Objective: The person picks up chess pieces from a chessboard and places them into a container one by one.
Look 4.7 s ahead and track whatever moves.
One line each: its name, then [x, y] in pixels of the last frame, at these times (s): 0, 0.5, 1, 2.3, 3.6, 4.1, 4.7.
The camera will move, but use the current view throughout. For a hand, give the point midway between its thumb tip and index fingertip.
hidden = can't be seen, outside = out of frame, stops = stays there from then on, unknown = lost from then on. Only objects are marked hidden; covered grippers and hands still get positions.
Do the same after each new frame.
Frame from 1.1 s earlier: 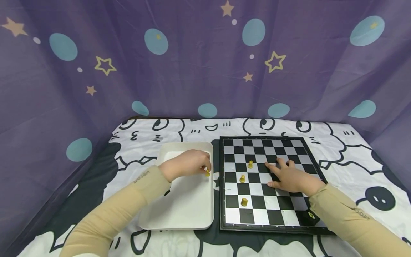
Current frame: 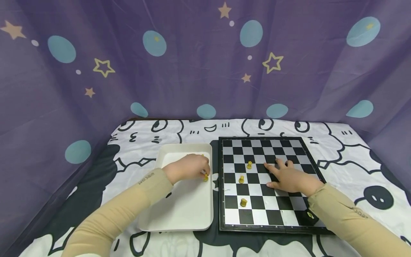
left hand: [201, 178] [201, 178] [201, 177] [202, 173] [227, 174] [235, 174] [237, 177]

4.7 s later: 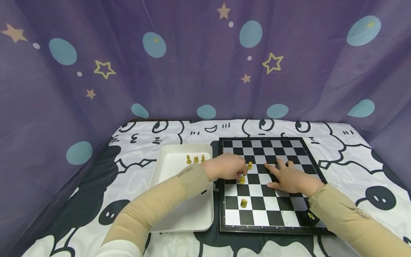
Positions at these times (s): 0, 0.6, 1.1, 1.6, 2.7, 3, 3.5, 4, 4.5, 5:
yellow chess pawn: [242, 180] [242, 180] [242, 180] [243, 179] [238, 179] [236, 177] [228, 175] [219, 172] [208, 171] [202, 171]
left hand: [238, 178] [237, 180] [239, 180] [237, 180] [233, 179] [231, 180] [223, 177] [214, 173] [203, 171] [197, 171]

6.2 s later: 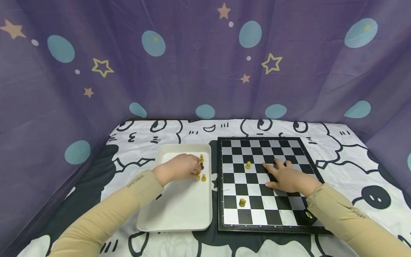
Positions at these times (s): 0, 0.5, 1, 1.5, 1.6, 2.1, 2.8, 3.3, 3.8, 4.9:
left hand: [192, 178] [191, 179] [191, 179] [193, 175] [194, 174] [199, 167] [219, 161] [233, 159] [242, 161] [243, 165]

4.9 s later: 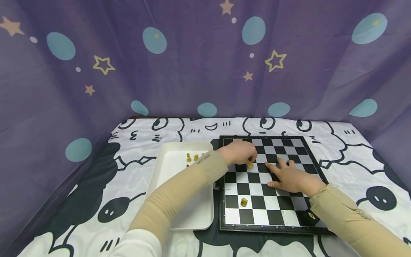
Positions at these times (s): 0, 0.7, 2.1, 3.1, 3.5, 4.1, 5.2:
yellow chess pawn: [250, 165] [250, 165] [249, 164] [227, 156] [218, 154] [203, 156] [189, 172]
left hand: [245, 164] [245, 166] [243, 165] [223, 157] [213, 155] [197, 157] [184, 173]

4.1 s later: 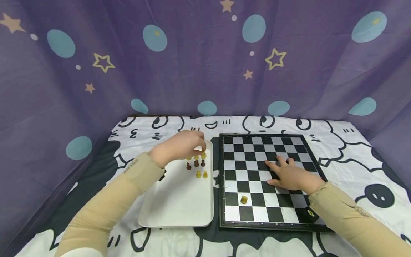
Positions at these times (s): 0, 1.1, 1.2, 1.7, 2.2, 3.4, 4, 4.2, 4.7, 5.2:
yellow chess pawn: [204, 154] [189, 170] [189, 171] [187, 174] stops
left hand: [198, 155] [184, 171] [184, 172] [181, 173] [181, 175] [181, 174] [185, 170] [189, 169] [203, 168] [221, 175]

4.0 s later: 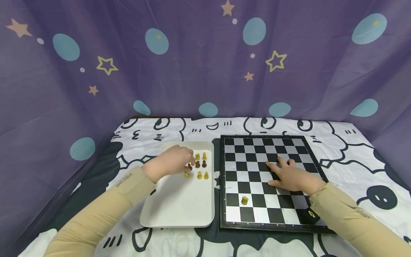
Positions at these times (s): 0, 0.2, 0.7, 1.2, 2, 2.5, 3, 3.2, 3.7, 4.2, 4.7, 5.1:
left hand: [186, 170] [191, 170] [204, 169] [222, 175] [238, 191] [239, 198] [238, 198] [238, 199] [239, 201] stops

